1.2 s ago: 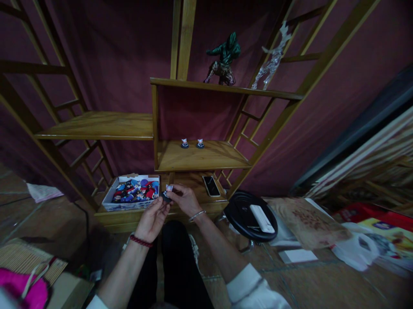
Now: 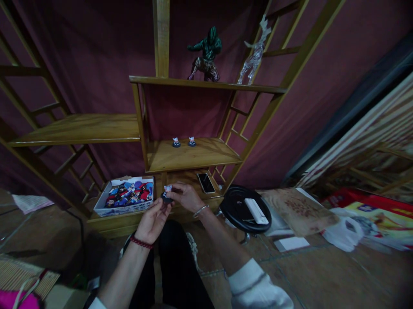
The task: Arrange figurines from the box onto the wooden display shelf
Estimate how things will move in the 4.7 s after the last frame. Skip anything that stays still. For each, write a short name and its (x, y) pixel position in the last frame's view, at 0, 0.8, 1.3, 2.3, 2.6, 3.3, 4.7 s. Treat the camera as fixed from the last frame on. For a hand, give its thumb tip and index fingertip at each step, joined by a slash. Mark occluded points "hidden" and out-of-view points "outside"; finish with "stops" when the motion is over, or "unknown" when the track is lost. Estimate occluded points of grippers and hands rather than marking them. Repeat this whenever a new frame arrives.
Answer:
small white cat figurine on dark base: (167, 194) (173, 189) (174, 189) (176, 188) (177, 187) (182, 177) (196, 155)
left hand: (163, 201)/(164, 198) (169, 197)/(169, 192) (172, 196)/(172, 191) (174, 194)/(173, 190) (175, 194)/(174, 189) (179, 184)/(178, 178) (194, 159)/(193, 156)
right hand: (167, 194)/(165, 190) (172, 190)/(171, 186) (174, 190)/(173, 186) (177, 188)/(175, 185) (178, 188)/(176, 184) (183, 182)/(180, 175) (195, 161)/(194, 154)

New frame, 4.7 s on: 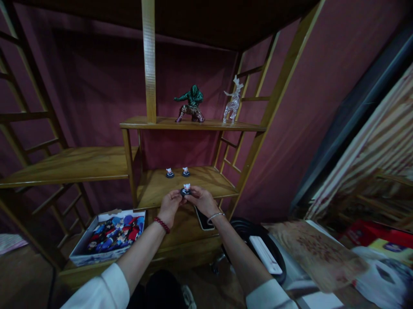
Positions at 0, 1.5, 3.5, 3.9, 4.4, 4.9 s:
small white cat figurine on dark base: (186, 190) (199, 173) (196, 171) stops
left hand: (184, 195)/(183, 192) (195, 185)/(195, 176) (191, 179)/(191, 176) stops
right hand: (186, 197)/(185, 189) (198, 178)/(197, 176) (196, 174)/(195, 171) stops

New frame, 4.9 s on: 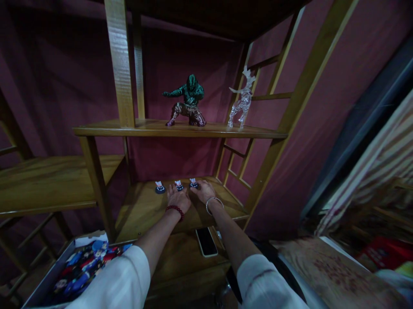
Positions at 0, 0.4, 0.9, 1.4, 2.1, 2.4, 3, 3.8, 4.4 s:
left hand: (187, 195)/(187, 190) (186, 195)/(187, 190) (186, 196)/(186, 189) (186, 196)/(186, 189) (182, 201)/(184, 192) (177, 207)/(178, 199) (167, 212)/(170, 203) (170, 201)/(167, 189) (170, 197)/(167, 188)
right hand: (192, 188)/(194, 184) (192, 188)/(194, 184) (191, 188)/(194, 184) (192, 188)/(194, 184) (192, 188)/(196, 183) (194, 188)/(199, 184) (191, 194)/(188, 191) (176, 192)/(182, 185) (176, 190)/(180, 184)

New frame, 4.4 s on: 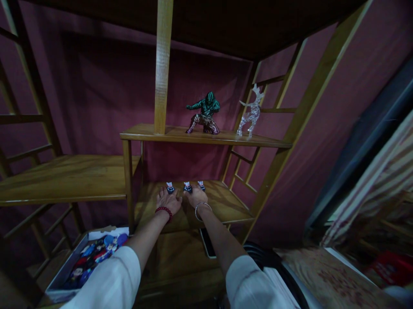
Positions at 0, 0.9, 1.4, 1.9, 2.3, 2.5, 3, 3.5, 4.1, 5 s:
left hand: (181, 198)/(177, 189) (178, 198)/(174, 191) (178, 198)/(174, 191) (178, 198)/(173, 192) (178, 198)/(174, 191) (178, 198)/(174, 191) (178, 198)/(174, 191) (178, 198)/(174, 191) (177, 201)/(174, 191) (169, 248)/(175, 230)
right hand: (185, 192)/(189, 186) (185, 192)/(188, 187) (185, 192)/(187, 188) (185, 192)/(187, 188) (185, 192)/(187, 188) (184, 192)/(187, 187) (184, 192)/(187, 187) (183, 192)/(186, 188) (185, 192)/(191, 187) (191, 221)/(187, 217)

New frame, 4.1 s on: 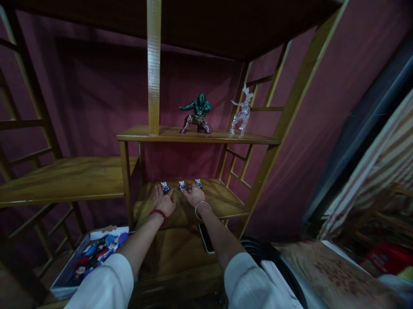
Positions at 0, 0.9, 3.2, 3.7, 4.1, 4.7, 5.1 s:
left hand: (175, 199)/(172, 189) (167, 242)/(173, 226) (204, 304)/(219, 290) (201, 223)/(197, 205) (201, 218)/(195, 206) unknown
right hand: (183, 190)/(188, 184) (188, 217)/(184, 213) (196, 210)/(192, 206) (200, 202)/(199, 193) (200, 193)/(204, 185) (196, 189)/(199, 184) (197, 189)/(199, 185)

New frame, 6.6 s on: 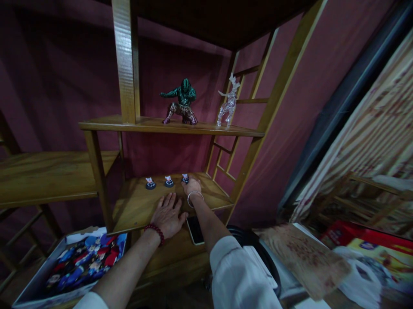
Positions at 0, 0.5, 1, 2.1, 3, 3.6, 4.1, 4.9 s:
right hand: (184, 183)/(186, 179) (184, 183)/(187, 180) (188, 186)/(192, 181) (179, 202)/(176, 199) (164, 196)/(163, 189) (153, 191)/(156, 181) (147, 189)/(152, 182) (143, 187)/(146, 183)

